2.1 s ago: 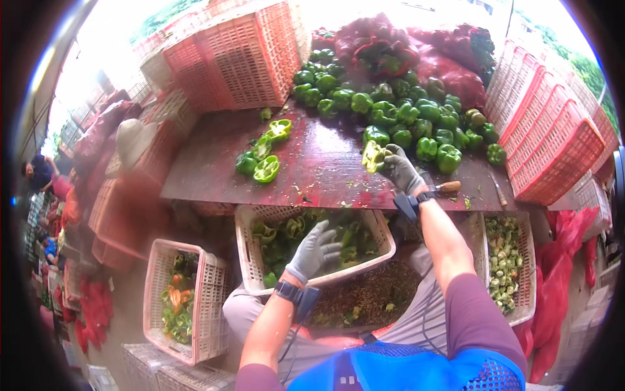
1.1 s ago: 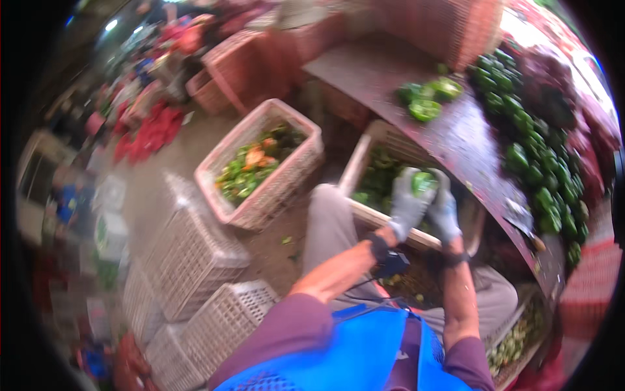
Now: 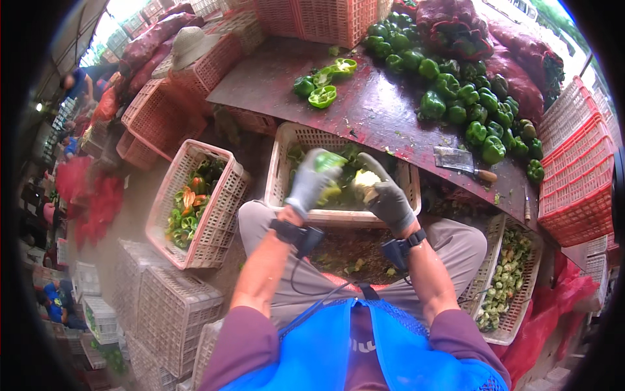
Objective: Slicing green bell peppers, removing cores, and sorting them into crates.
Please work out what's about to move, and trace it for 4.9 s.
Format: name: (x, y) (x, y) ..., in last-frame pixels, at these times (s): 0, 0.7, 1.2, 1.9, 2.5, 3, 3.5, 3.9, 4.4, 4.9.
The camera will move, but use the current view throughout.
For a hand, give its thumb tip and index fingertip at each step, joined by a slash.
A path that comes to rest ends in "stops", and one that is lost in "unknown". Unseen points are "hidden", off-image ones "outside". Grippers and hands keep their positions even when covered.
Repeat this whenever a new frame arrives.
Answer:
green bell pepper half: (322, 97) (322, 97) (324, 96) (270, 124) hidden hidden hidden hidden hidden hidden
green bell pepper half: (323, 77) (323, 77) (323, 77) (323, 77) (323, 77) (338, 86) (302, 124) (302, 135) (306, 133) (322, 141)
left hand: (336, 178)/(334, 162) (270, 146)/(264, 137) (324, 106)/(323, 104) (274, 145)/(276, 137) (317, 165)/(322, 167) (317, 150)/(318, 147) (298, 130)/(300, 124) (299, 139)/(294, 126) (306, 136)/(308, 134) (319, 144)/(317, 139)
right hand: (372, 190)/(356, 163) (518, 245)/(530, 230) (473, 201)/(473, 184) (380, 189)/(371, 174) (339, 92)/(329, 80) (340, 86)/(337, 79) (305, 130)/(303, 121) (317, 143)/(307, 125) (322, 144)/(317, 131) (322, 150)/(326, 143)

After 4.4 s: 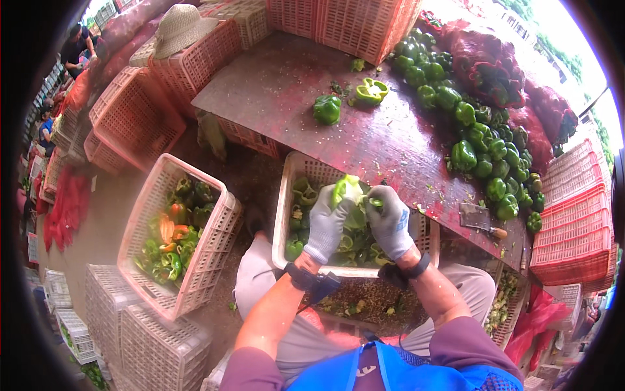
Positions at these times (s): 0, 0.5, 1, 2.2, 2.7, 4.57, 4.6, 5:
green bell pepper half: (349, 192) (362, 198) (356, 189) hidden hidden hidden hidden hidden
green bell pepper half: (371, 93) (371, 93) (371, 93) (371, 93) (367, 90) (360, 212) (356, 210) hidden
left hand: (351, 198)/(346, 188) (357, 202)/(353, 193) (348, 194)/(343, 189) (350, 213)/(355, 213) (344, 215)/(351, 221) (344, 202)/(343, 196) (346, 202)/(340, 195) (333, 209)/(333, 209)
right hand: (366, 207)/(366, 193) (359, 209)/(363, 198) (359, 197)/(362, 187) (384, 212)/(382, 191) (373, 103)/(368, 87) (380, 199)/(367, 205) (379, 201)/(369, 211) (387, 238)/(388, 227)

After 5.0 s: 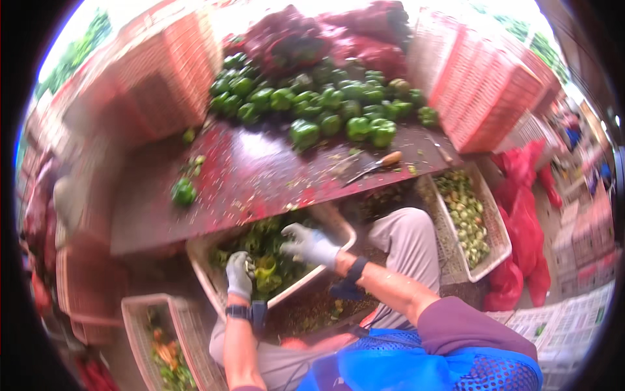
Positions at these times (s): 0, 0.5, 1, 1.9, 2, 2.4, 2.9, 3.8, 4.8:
cleaver with wooden handle: (367, 168) (367, 168) (367, 168) (367, 168) (367, 168) (367, 168) (367, 168) (367, 168) (321, 150)
green bell pepper half: (184, 193) (184, 193) (184, 193) (206, 245) (206, 248) (221, 248) hidden hidden hidden
large green bell pepper: (304, 134) (304, 134) (304, 134) (304, 134) (304, 134) (304, 134) (306, 131) (297, 170) (289, 168)
green bell pepper: hidden hidden hidden hidden hidden hidden (310, 102) (290, 141) (285, 147)
left hand: (242, 254)/(244, 253) (329, 229)/(328, 213) (223, 257)/(233, 252) (185, 259)/(199, 237) (185, 261)/(198, 239) (232, 248)/(210, 235) (272, 268)/(263, 253) (279, 231)/(259, 213) (300, 176)/(273, 163)
right hand: (283, 249)/(285, 237) (420, 211)/(427, 192) (273, 194)/(261, 164) (218, 264)/(215, 243) (229, 267)/(217, 250) (261, 251)/(252, 242) (314, 158)/(311, 133) (302, 147)/(304, 126) (347, 169)/(345, 159)

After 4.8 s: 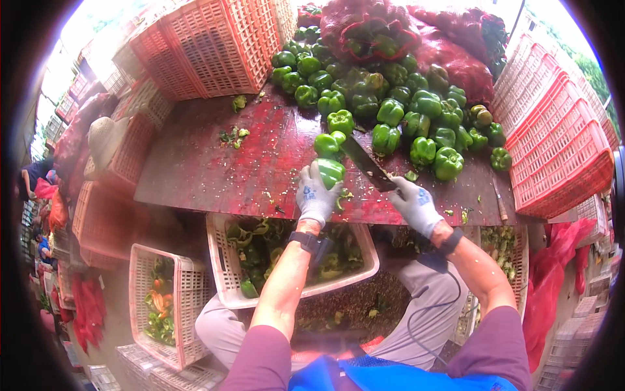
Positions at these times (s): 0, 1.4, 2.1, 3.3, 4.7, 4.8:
cleaver with wooden handle: (369, 164) (327, 138) (343, 143) (405, 176) (488, 126) (491, 122)
left hand: (339, 185)/(313, 163) (318, 191)/(296, 168) (313, 187)/(292, 165) (350, 195)/(329, 167) (354, 189)/(342, 170) (354, 189)/(341, 170)
right hand: (390, 197)/(392, 183) (345, 154)/(345, 152) (356, 171)/(361, 165) (409, 210)/(413, 202) (481, 169)/(485, 162) (484, 165)/(489, 158)

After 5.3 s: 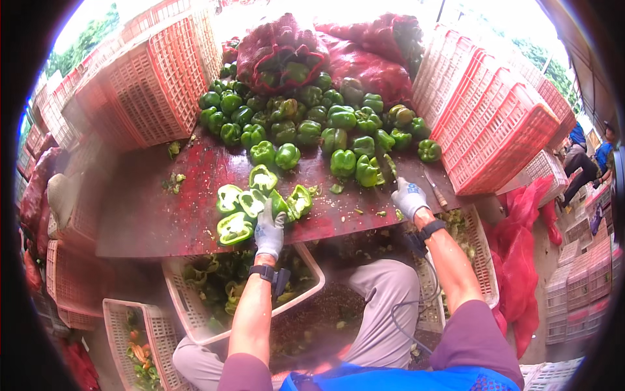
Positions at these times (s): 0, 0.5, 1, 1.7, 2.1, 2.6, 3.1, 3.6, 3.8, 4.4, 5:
cleaver with wooden handle: (391, 168) (342, 164) (326, 182) (315, 160) (309, 114) (286, 135) (263, 154) (257, 131) (256, 110) (298, 112) (339, 139)
right hand: (392, 193)/(394, 186) (347, 185)/(351, 185) (340, 207)/(344, 206) (329, 181)/(331, 175) (305, 142)/(311, 139) (289, 168)/(295, 161) (285, 164)/(283, 158) (275, 154)/(277, 149) (255, 137)/(260, 134) (307, 144)/(314, 139) (346, 163)/(351, 157)

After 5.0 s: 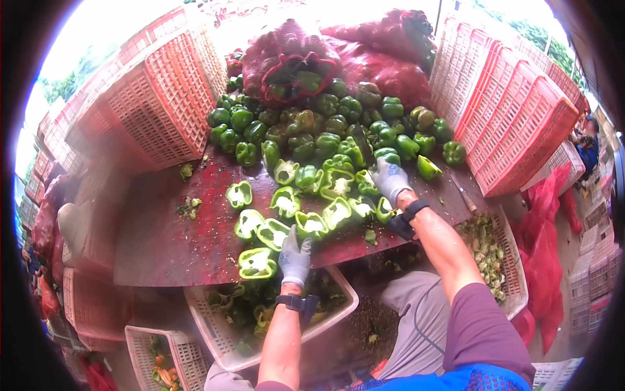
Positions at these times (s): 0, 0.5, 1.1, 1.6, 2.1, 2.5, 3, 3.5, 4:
cleaver with wooden handle: (364, 149) (396, 159) (416, 141) (410, 149) (372, 126) (411, 149) (390, 104) (366, 128) (328, 96)
right hand: (373, 174)/(378, 167) (415, 173)/(416, 170) (427, 165)/(428, 165) (418, 166)/(418, 166) (400, 141)/(397, 138) (416, 167)/(413, 166) (396, 127)/(399, 125) (376, 143)/(378, 141) (350, 121)/(353, 117)

